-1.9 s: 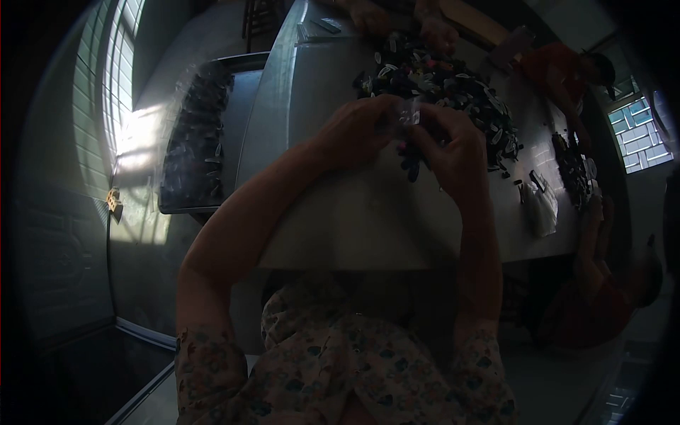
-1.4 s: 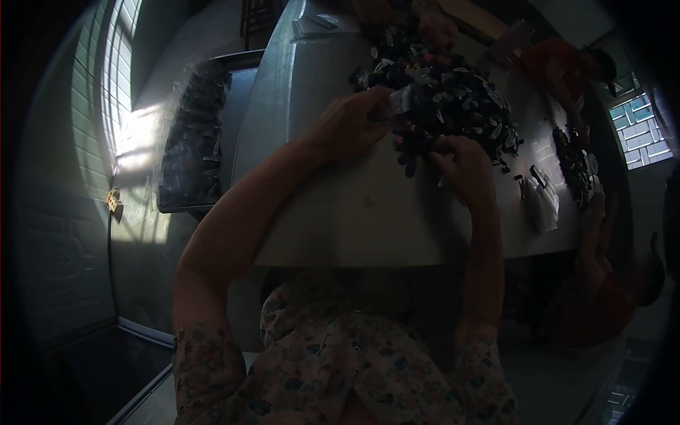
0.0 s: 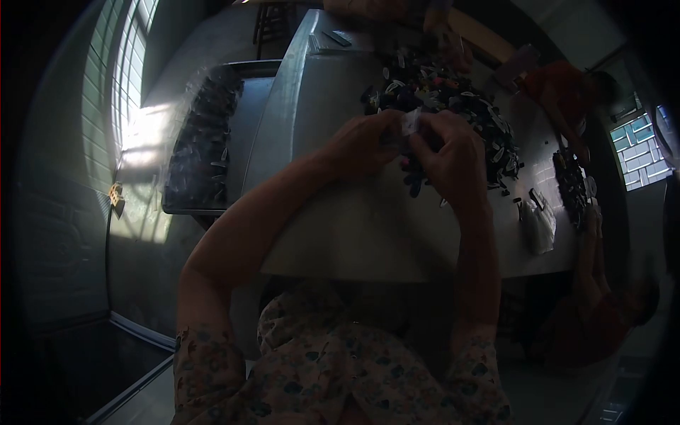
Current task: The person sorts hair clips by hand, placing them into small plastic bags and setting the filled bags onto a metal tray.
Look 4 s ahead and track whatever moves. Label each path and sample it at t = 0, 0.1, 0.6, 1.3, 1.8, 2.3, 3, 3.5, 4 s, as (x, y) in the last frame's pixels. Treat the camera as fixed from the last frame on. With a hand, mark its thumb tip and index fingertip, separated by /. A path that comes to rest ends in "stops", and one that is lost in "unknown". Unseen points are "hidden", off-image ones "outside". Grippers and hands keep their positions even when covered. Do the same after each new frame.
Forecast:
small clear plastic bag: (408, 124) (405, 118) (399, 129) (387, 122) (239, 95) (220, 165) (223, 163) hidden hidden
left hand: (399, 154)/(404, 116) (397, 151)/(402, 114) (402, 147)/(410, 118) (399, 120)/(396, 112) (219, 67)/(216, 64) (217, 151)/(215, 151) (224, 176)/(224, 169) (302, 91)/(305, 83) (360, 109)/(362, 103)
right hand: (418, 133)/(421, 122) (425, 124)/(427, 112) (424, 126)/(420, 122) (407, 130)/(401, 125) (409, 127)/(405, 124) (382, 144)/(382, 141) (384, 144)/(383, 140) (394, 141)/(394, 136) (545, 191)/(545, 188)

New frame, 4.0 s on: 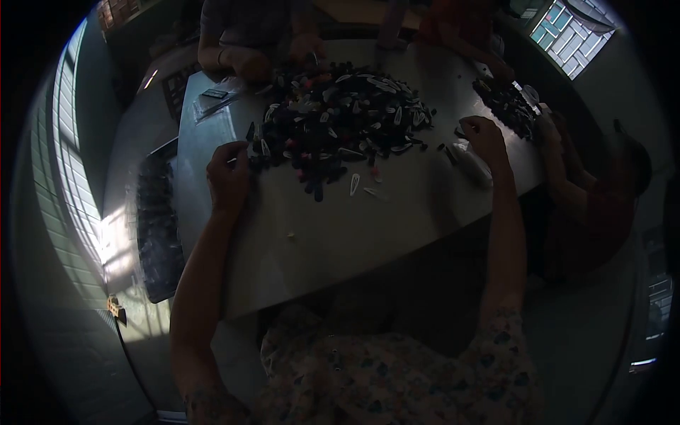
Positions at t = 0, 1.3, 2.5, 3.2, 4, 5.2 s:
small clear plastic bag: hidden (486, 156) (263, 141) (262, 133) (274, 138) (255, 142)
left hand: (242, 151)/(243, 144) (250, 155)/(251, 147) (247, 139)/(258, 134) (272, 147)/(262, 128) (273, 171)/(269, 137) (259, 162)/(249, 122)
right hand: (462, 123)/(463, 120) (490, 146)/(487, 154) (277, 152)/(267, 127) (278, 142)/(270, 128) (277, 165)/(273, 156) (292, 141)/(284, 125)

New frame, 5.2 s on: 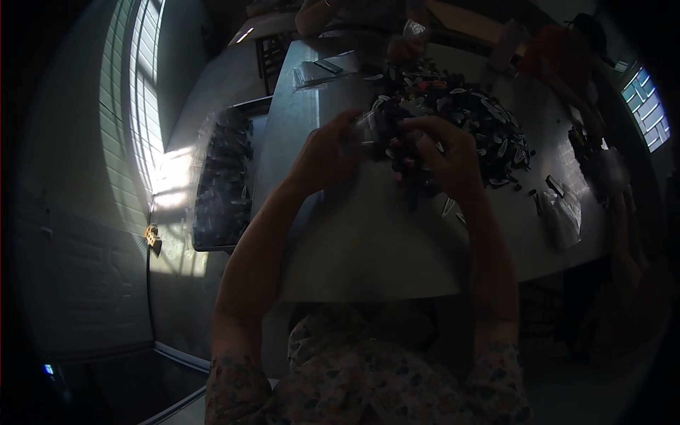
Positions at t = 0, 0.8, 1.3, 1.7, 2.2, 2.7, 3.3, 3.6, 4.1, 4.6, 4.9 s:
small clear plastic bag: (363, 132) (346, 115) (342, 116) (348, 117) (344, 114) (348, 113) (344, 114) stops
pile of dark hair clips: (452, 127) (447, 126) (440, 136) (432, 142) (432, 144) (436, 144) (431, 151) (434, 143) (431, 146) (428, 144) (423, 144)
left hand: (362, 154)/(361, 109) (350, 138)/(346, 110) (350, 135)/(341, 122) (355, 139)/(346, 128) (353, 134)/(345, 124) (354, 134)/(344, 123) (352, 140)/(344, 112) (351, 136)/(344, 120) stops
right hand: (408, 146)/(402, 126) (430, 124)/(445, 94) (390, 167)/(394, 130) (454, 172)/(458, 139) (419, 151)/(430, 118) (489, 155)/(501, 137) (452, 165)/(446, 140) (479, 141)/(480, 128) (423, 144)/(423, 130) (410, 207)/(407, 174) (413, 205)/(409, 168)

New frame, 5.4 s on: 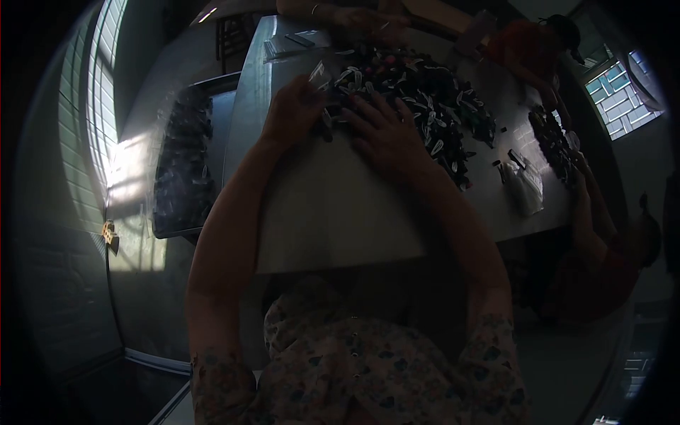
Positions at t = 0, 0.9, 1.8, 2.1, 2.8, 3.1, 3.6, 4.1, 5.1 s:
small clear plastic bag: (319, 80) (317, 78) (322, 81) (328, 83) (331, 84) (333, 84) (342, 87) (352, 98) (363, 98)
pile of dark hair clips: (409, 104) (404, 104) (401, 117) (403, 116) (407, 110) stops
left hand: (326, 100)/(318, 89) (325, 102)/(318, 88) (336, 107)/(333, 90) (339, 108)/(338, 87) (343, 108)/(339, 83) (342, 109)/(339, 82) (347, 109)/(341, 91) (349, 114)/(345, 85) (360, 123)/(355, 96)
right hand: (357, 139)/(348, 110) (399, 136)/(420, 110) (418, 108)/(420, 85) (420, 113)/(424, 88) (409, 136)/(409, 127) (410, 143)/(405, 136) (401, 156)/(396, 149) (401, 142)/(400, 140) (385, 118)/(389, 103)

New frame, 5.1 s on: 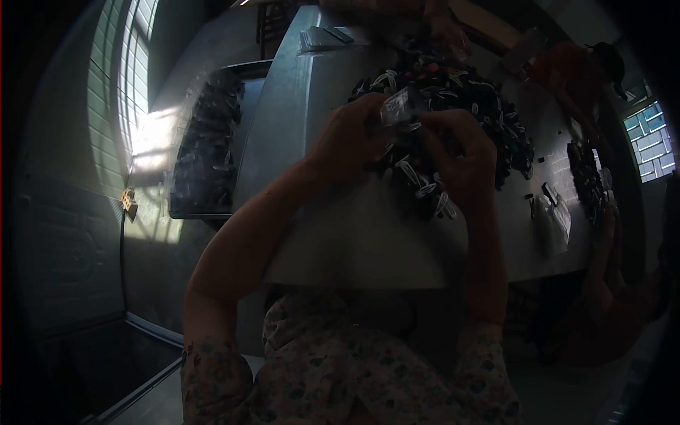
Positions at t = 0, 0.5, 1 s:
small clear plastic bag: (397, 109) (352, 76) (317, 63)
pile of dark hair clips: (444, 127) (439, 133) (428, 121)
left hand: (391, 137)/(390, 105) (356, 104)/(351, 82) (333, 85)/(325, 65)
right hand: (419, 138)/(425, 122) (416, 137)/(419, 107) (385, 177)/(383, 135)

